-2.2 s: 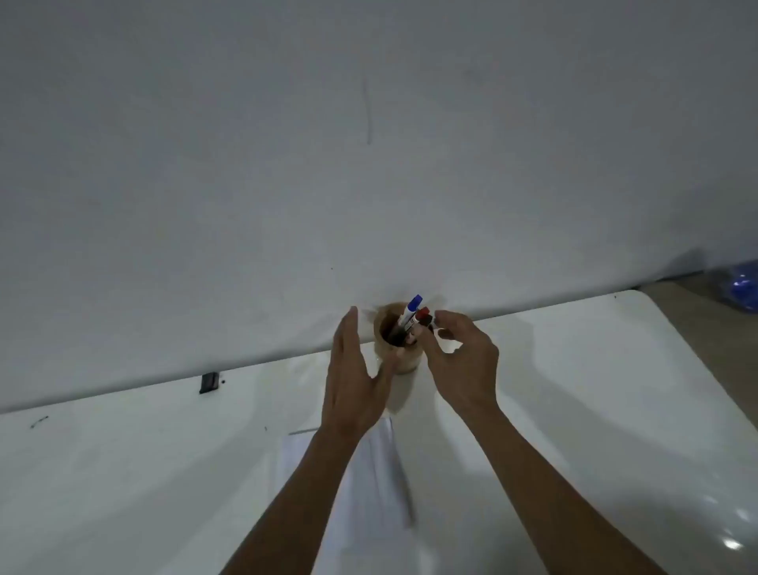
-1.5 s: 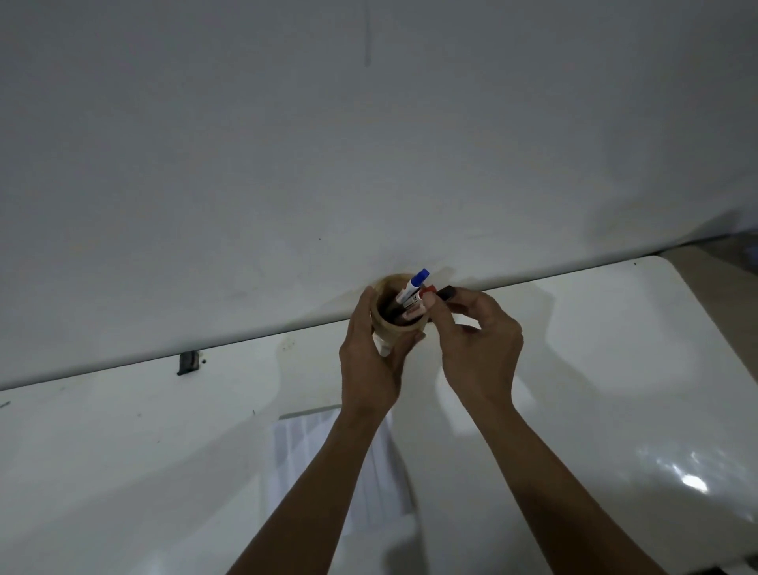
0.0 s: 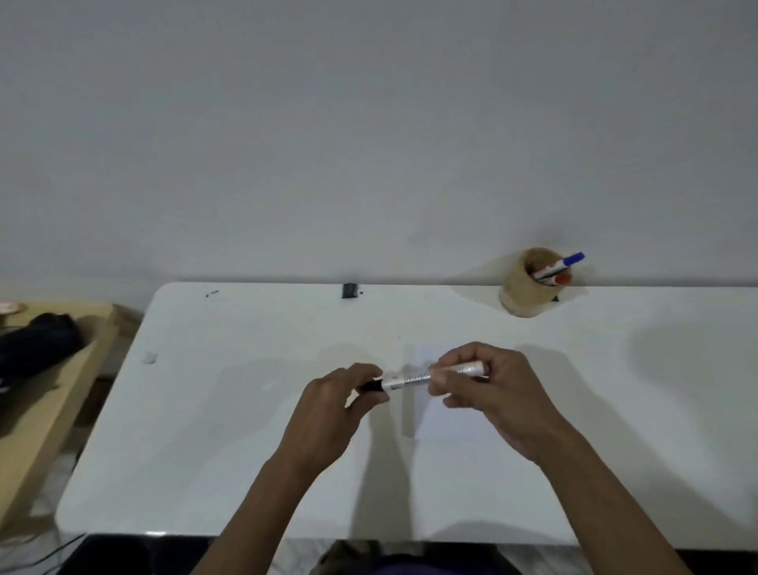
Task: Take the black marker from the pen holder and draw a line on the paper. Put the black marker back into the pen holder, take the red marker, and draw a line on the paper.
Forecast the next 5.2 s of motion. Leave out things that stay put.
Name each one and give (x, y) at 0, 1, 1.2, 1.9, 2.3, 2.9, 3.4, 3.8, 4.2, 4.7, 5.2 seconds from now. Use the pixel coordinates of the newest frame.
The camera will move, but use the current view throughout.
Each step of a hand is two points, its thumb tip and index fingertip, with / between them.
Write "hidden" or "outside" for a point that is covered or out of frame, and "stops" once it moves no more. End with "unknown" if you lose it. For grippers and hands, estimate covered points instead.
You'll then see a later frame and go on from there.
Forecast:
black marker: (426, 377) (512, 344) (497, 356) (472, 357) (464, 355) (461, 350) (459, 349) (459, 350) (462, 340) (472, 325) (451, 344)
black marker cap: (371, 387) (352, 331) (356, 329) (360, 328) (360, 328) (360, 328) (360, 328) (360, 328) (360, 328) (355, 341) (350, 355)
left hand: (383, 392)/(380, 377) (358, 333)/(353, 333) (358, 334)/(355, 333) (420, 394)/(415, 365) (421, 402)/(416, 369) (422, 401)/(413, 371) (422, 401)/(414, 370) (423, 400)/(414, 370) (425, 401)/(415, 371) (368, 341)/(365, 313) (351, 362)/(353, 351)
right hand: (436, 379)/(441, 371) (498, 338)/(491, 343) (487, 351)/(482, 353) (446, 356)/(449, 351) (435, 356)/(440, 351) (429, 346)/(440, 351) (427, 346)/(439, 351) (425, 348)/(439, 354) (430, 340)/(441, 340) (442, 325)/(451, 316) (420, 333)/(428, 342)

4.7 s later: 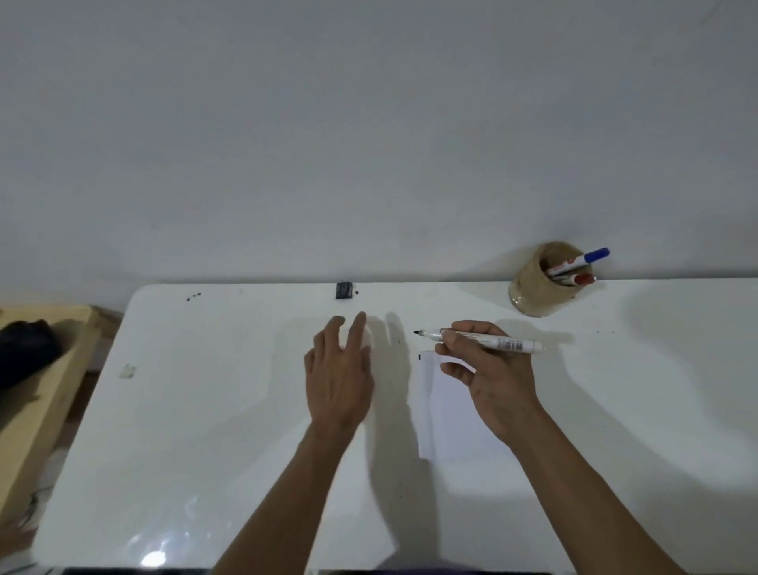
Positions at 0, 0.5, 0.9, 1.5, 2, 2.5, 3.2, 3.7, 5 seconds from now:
black marker: (480, 340) (458, 364) (433, 372) (418, 397) (470, 401) (588, 335) (583, 248) (565, 257) (560, 254)
red marker: (573, 280) (573, 280) (573, 280) (573, 280) (573, 280) (573, 280) (573, 280) (573, 280) (673, 258)
black marker cap: (349, 351) (343, 370) (348, 382) (347, 420) (404, 387) (600, 294) (619, 229) (585, 241) (575, 238)
red marker cap: (585, 279) (585, 279) (585, 279) (585, 279) (585, 279) (585, 279) (585, 279) (585, 279) (750, 238)
left hand: (363, 351)/(359, 319) (344, 379)/(345, 365) (348, 396)/(346, 375) (349, 430)/(359, 415) (408, 398)/(409, 388) (563, 332)/(545, 284) (584, 301)/(538, 248) (585, 295)/(550, 249) (580, 300)/(551, 250)
right hand: (446, 339)/(455, 329) (420, 356)/(430, 365) (384, 369)/(397, 380) (359, 412)/(364, 420) (475, 419)/(497, 413) (588, 326)/(610, 270) (608, 236)/(629, 217) (583, 243)/(592, 230) (737, 231)/(734, 231)

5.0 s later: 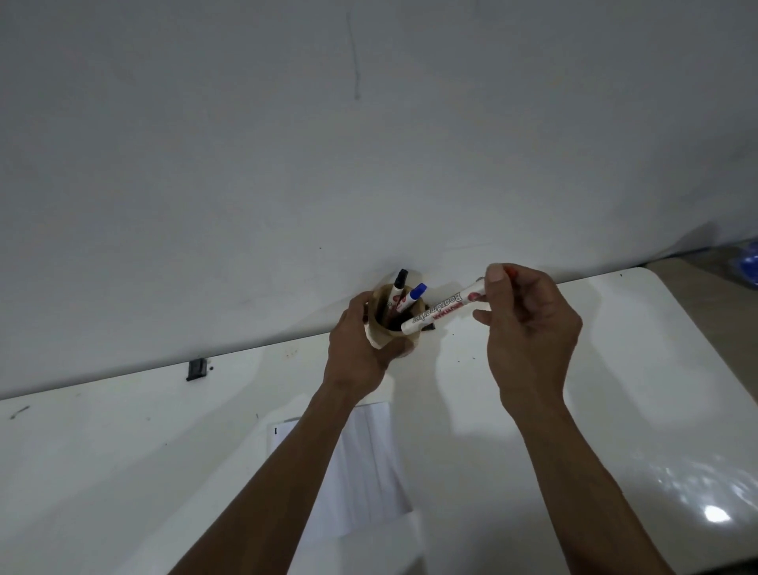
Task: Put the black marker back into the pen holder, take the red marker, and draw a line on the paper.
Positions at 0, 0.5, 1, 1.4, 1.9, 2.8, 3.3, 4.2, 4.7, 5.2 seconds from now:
red marker: (454, 303) (384, 435) (207, 534) (216, 524) (251, 498) (332, 422) (324, 430) (320, 415) stops
red marker cap: (507, 276) (350, 384) (139, 529) (138, 555) (169, 533) (229, 421) stops
left hand: (412, 344)/(381, 296) (325, 375)/(328, 351) (135, 506)/(151, 503) (150, 553)/(152, 546) (167, 538)/(170, 546) (231, 427)/(226, 427) (275, 490)/(270, 454) (283, 484)/(275, 453) stops
right hand: (497, 270)/(493, 272) (352, 395)/(359, 396) (215, 553)/(231, 525) (179, 536)/(194, 515) (230, 495)/(223, 498) (312, 420)/(312, 425) (290, 436)/(296, 429) (291, 421)/(299, 420) (294, 423)/(303, 425) (295, 425)/(305, 427)

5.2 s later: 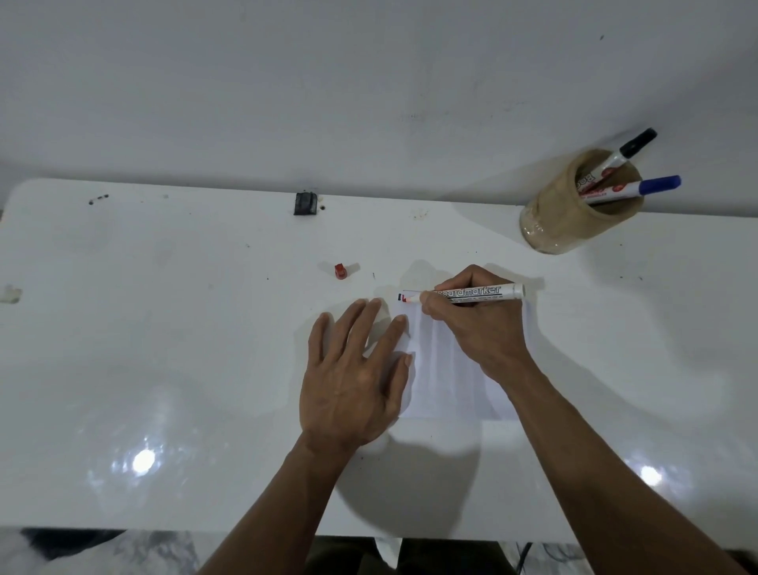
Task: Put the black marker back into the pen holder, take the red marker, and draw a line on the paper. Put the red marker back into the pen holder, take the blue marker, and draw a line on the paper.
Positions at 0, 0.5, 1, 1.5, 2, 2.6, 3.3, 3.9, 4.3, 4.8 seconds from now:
red marker: (465, 295) (502, 306) (514, 320) (480, 314) (420, 367) (442, 403) (689, 231) (632, 153) (613, 169) (618, 169)
red marker cap: (341, 270) (341, 270) (339, 277) (355, 321) (314, 397) (338, 407) outside (679, 118) (665, 133) (648, 149)
left hand: (401, 353)/(392, 320) (373, 332)/(363, 292) (331, 277)/(335, 276) (349, 331)/(354, 322) (324, 394)/(330, 388) (345, 404)/(350, 400) (564, 262)/(537, 209) (619, 235)/(559, 169) (616, 233)/(574, 177) (622, 231)/(589, 167)
right hand: (426, 296)/(440, 301) (452, 312)/(466, 299) (472, 325)/(481, 309) (427, 307)/(431, 318) (363, 380)/(369, 399) (443, 432)/(471, 420) (703, 216)/outside (648, 135)/(684, 104) (643, 139)/(647, 132) (635, 197)/(649, 188)

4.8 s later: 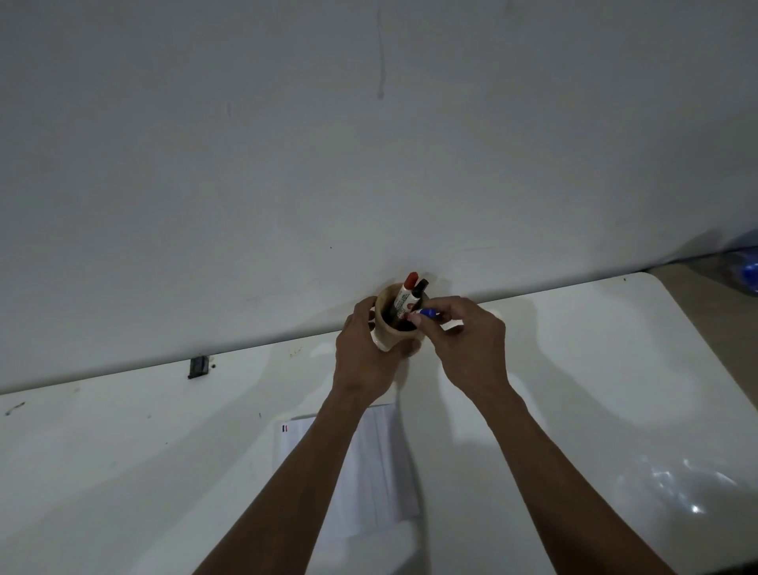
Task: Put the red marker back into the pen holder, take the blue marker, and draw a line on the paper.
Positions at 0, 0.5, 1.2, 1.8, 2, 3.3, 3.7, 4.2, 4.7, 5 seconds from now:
blue marker: (418, 315) (446, 306) (404, 476) (221, 561) (199, 570) (337, 423) (346, 426) (337, 424) stops
blue marker cap: (430, 313) (479, 284) (319, 414) (156, 548) outside (221, 422) stops
left hand: (420, 342)/(388, 300) (417, 344)/(386, 300) (336, 387)/(333, 356) (147, 531)/(169, 537) (123, 572)/(136, 564) (236, 423)/(225, 426) (254, 462)/(241, 445) (292, 477)/(283, 450) stops
right hand: (417, 318)/(425, 309) (463, 279)/(469, 278) (381, 393)/(382, 387) outside/(241, 557) outside/(236, 543) (320, 423)/(318, 425) (315, 428)/(326, 422) (305, 428)/(318, 430) stops

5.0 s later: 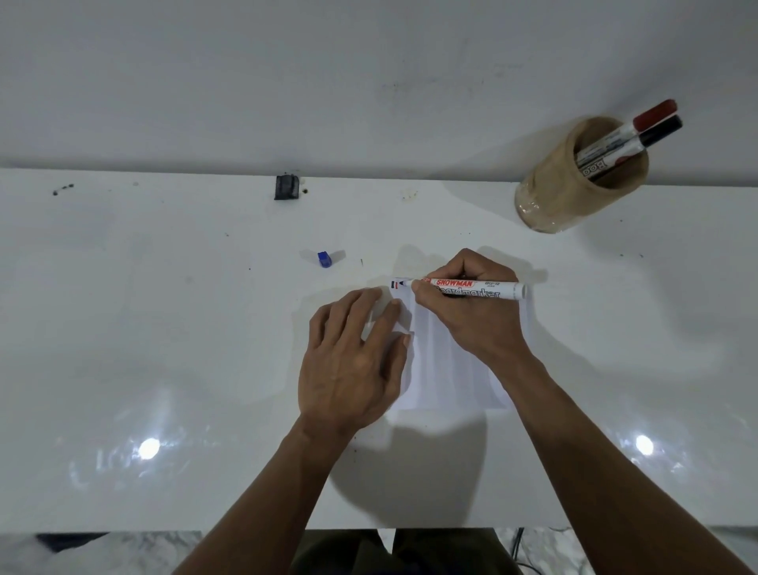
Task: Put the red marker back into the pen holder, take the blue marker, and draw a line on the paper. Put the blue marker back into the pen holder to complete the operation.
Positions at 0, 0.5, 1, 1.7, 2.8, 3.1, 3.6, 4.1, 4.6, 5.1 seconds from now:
blue marker: (465, 288) (465, 288) (497, 267) (489, 278) (428, 404) (455, 394) outside (692, 81) (634, 140) (639, 138)
blue marker cap: (324, 258) (324, 258) (324, 258) (318, 271) (308, 419) (370, 353) outside (752, 37) (671, 118) (678, 117)
left hand: (399, 334)/(387, 303) (398, 334)/(385, 304) (374, 313)/(366, 280) (315, 275)/(324, 273) (325, 415)/(338, 418) (377, 356)/(389, 366) (584, 243)/(551, 198) (595, 201)/(543, 143) (604, 211)/(559, 154) (611, 211)/(569, 152)
right hand: (420, 283)/(437, 290) (420, 288)/(437, 295) (444, 270)/(459, 259) (448, 280)/(458, 271) (380, 410)/(392, 393) (474, 429)/(502, 415) (722, 205)/outside (703, 69)/(757, 5) (655, 126)/(670, 108) (660, 125)/(688, 91)

